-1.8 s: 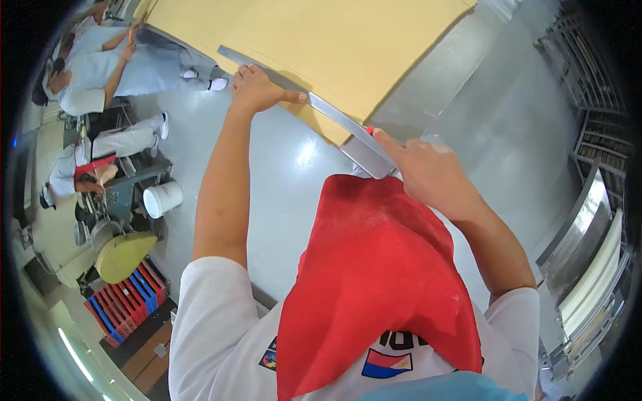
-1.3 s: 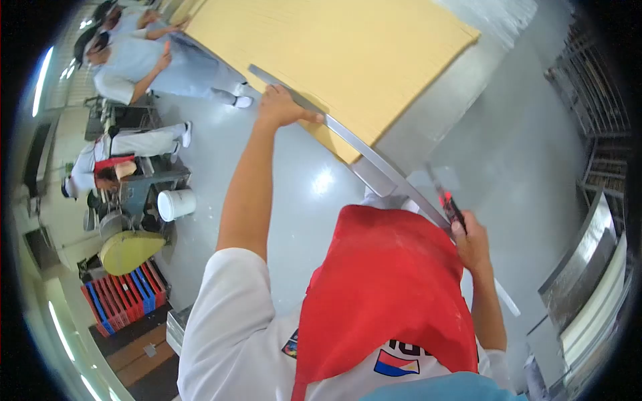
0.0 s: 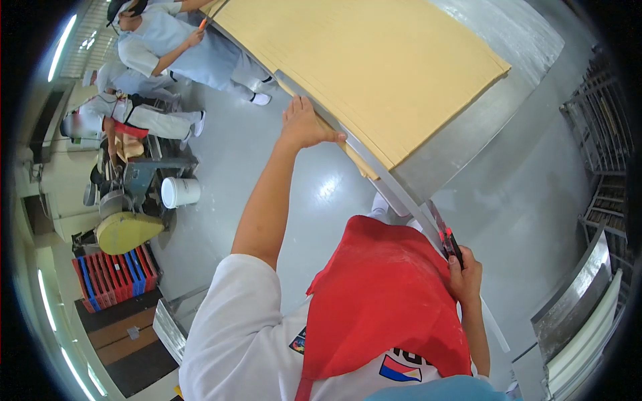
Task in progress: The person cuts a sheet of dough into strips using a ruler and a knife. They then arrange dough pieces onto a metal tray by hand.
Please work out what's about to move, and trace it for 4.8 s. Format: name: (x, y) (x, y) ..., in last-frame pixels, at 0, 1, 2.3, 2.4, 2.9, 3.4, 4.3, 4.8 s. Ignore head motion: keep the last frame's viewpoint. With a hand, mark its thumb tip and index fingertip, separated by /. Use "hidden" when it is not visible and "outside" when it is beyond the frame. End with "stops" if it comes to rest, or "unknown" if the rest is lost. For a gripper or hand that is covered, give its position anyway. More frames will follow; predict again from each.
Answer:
long metal ruler: (391, 184) (406, 200) (367, 157) (366, 154) (355, 144) (364, 151) (384, 173) (397, 185)
red and black utility knife: (448, 239) (447, 240) (312, 81) (301, 78) (294, 77) (294, 78) (401, 178) (454, 233)
left hand: (341, 141)/(302, 98) (341, 137)/(305, 97) (344, 141)/(301, 98) (345, 143)/(304, 99) (344, 140)/(308, 98) stops
right hand: (452, 256)/(454, 248) (451, 258)/(453, 249) (329, 100)/(322, 77) (318, 95)/(311, 74) (309, 94)/(303, 73) (306, 97)/(305, 81) (427, 212)/(414, 183) (455, 251)/(456, 245)

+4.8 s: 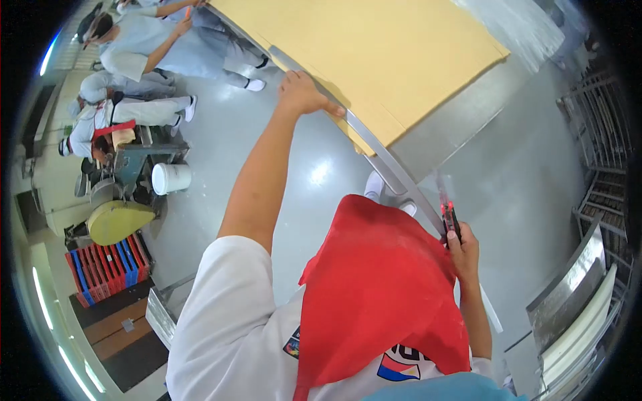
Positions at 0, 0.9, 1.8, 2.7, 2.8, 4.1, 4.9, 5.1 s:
long metal ruler: (389, 162) (386, 168) (384, 164) (397, 178) (397, 179) (378, 164) (346, 131) (344, 131)
red and black utility knife: (448, 214) (439, 215) (437, 212) (433, 213) (433, 213) (444, 208) (273, 51) (274, 52)
left hand: (335, 113)/(302, 77) (329, 116)/(288, 78) (330, 113)/(294, 75) (330, 112)/(294, 76) (331, 112)/(296, 77) (341, 127)/(301, 85) (339, 127)/(298, 80) (340, 123)/(294, 79)
right hand: (449, 233)/(450, 226) (442, 232)/(444, 225) (441, 229)/(442, 222) (440, 230)/(440, 223) (440, 230)/(441, 222) (446, 222)/(443, 219) (291, 67)/(281, 47) (290, 66)/(280, 47)

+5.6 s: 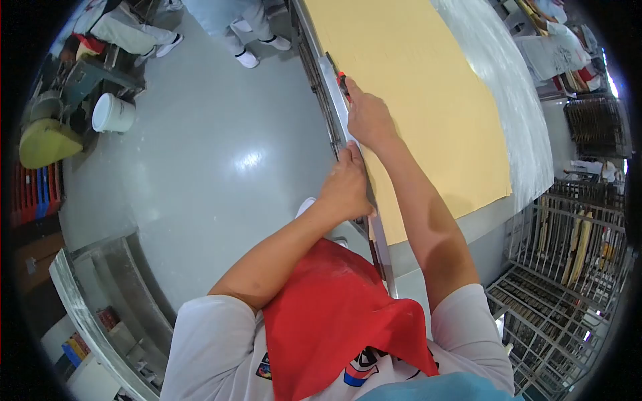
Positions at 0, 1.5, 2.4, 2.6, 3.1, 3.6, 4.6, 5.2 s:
long metal ruler: (377, 226) (377, 225) (374, 221) (374, 220) (374, 220) (374, 219) (383, 258) (386, 265)
red and black utility knife: (342, 80) (345, 77) (331, 90) (330, 91) (350, 85) (352, 89) (426, 313) (420, 313)
left hand: (372, 211)/(347, 145) (373, 214)/(349, 146) (367, 206)/(362, 150) (367, 200)/(356, 145) (366, 206)/(349, 144) (364, 207)/(350, 142) (369, 199)/(352, 155) (363, 167)/(345, 153)
right hand: (354, 105)/(353, 81) (356, 103)/(359, 77) (345, 112)/(345, 92) (345, 112)/(346, 93) (357, 105)/(361, 86) (362, 114)/(366, 93) (407, 331)/(414, 324) (404, 329)/(405, 326)

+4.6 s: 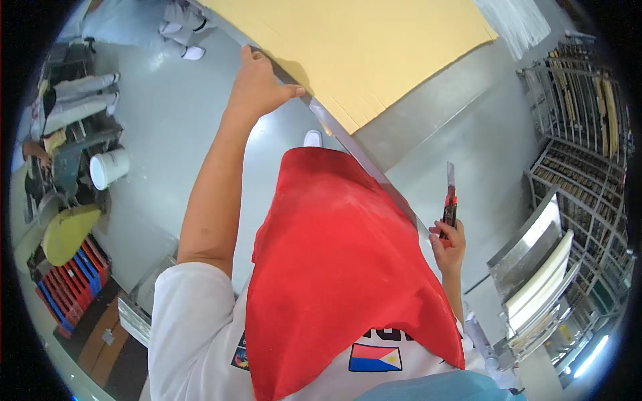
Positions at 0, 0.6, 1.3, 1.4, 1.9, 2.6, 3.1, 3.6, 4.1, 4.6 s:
long metal ruler: (356, 150) (365, 158) (362, 158) (361, 158) (363, 157) (346, 138) stops
red and black utility knife: (449, 206) (443, 206) (440, 208) (440, 207) (439, 205) (439, 204) (439, 204) (434, 201) (433, 202) (463, 152)
left hand: (301, 93)/(265, 63) (282, 67)/(261, 66) (271, 68)/(262, 74) (271, 64)/(264, 71) (272, 61)/(265, 67) (271, 62)/(268, 71) (264, 53)/(265, 64) stops
right hand: (434, 233)/(439, 222) (431, 232)/(430, 227) (428, 233)/(427, 229) (427, 233)/(427, 228) (427, 231)/(425, 226) (426, 230)/(427, 226) (426, 231)/(427, 227) (422, 230)/(424, 225) (422, 229)/(423, 224) (454, 182)/(469, 153)

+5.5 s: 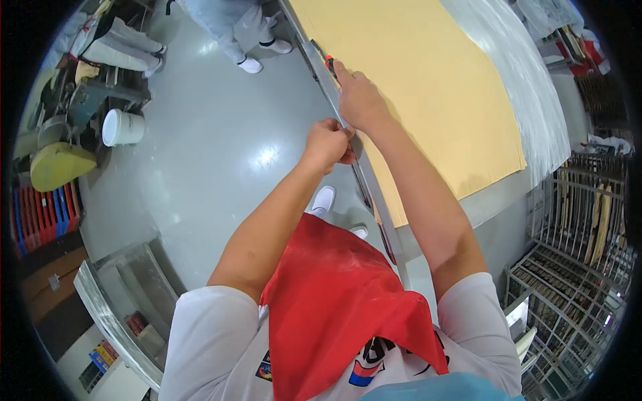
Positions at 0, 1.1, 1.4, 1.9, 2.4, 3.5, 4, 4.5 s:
long metal ruler: (376, 195) (380, 205) (386, 217) (388, 228) (391, 239) (484, 205) (513, 229) (508, 253)
red and black utility knife: (330, 64) (347, 100) (368, 144) (403, 234) (443, 303) (453, 321) (450, 338) (452, 335)
bunch of dough strips: hidden hidden hidden (358, 168) (358, 168) (354, 145) (368, 153) (577, 166)
left hand: (352, 127)/(348, 135) (352, 129)/(348, 134) (354, 130)/(352, 133) (353, 128)/(350, 134) (352, 128)/(348, 135) (363, 119)/(355, 121) (376, 175)/(367, 163) (571, 191)/(584, 165)
right hand: (346, 91)/(341, 65) (370, 130)/(356, 102) (391, 176)/(379, 144) (416, 265)/(412, 238) (442, 323)/(447, 307) (445, 331)/(441, 328) (444, 347)/(438, 343) (446, 343)/(440, 340)

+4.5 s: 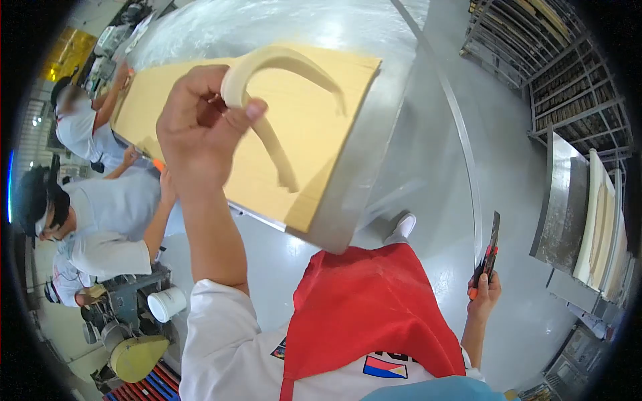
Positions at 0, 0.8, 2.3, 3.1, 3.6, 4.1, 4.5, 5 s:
long metal ruler: (464, 140) (496, 60) outside outside outside outside outside outside
red and black utility knife: (488, 261) (545, 158) outside outside outside outside outside outside
bunch of dough strips: (251, 80) (336, 49) outside outside outside outside outside outside
left hand: (262, 104)/(234, 83) (328, 51)/(316, 39) outside outside outside outside outside outside
right hand: (486, 274)/(481, 273) (548, 168)/(542, 172) outside/(488, 1) outside outside outside outside outside

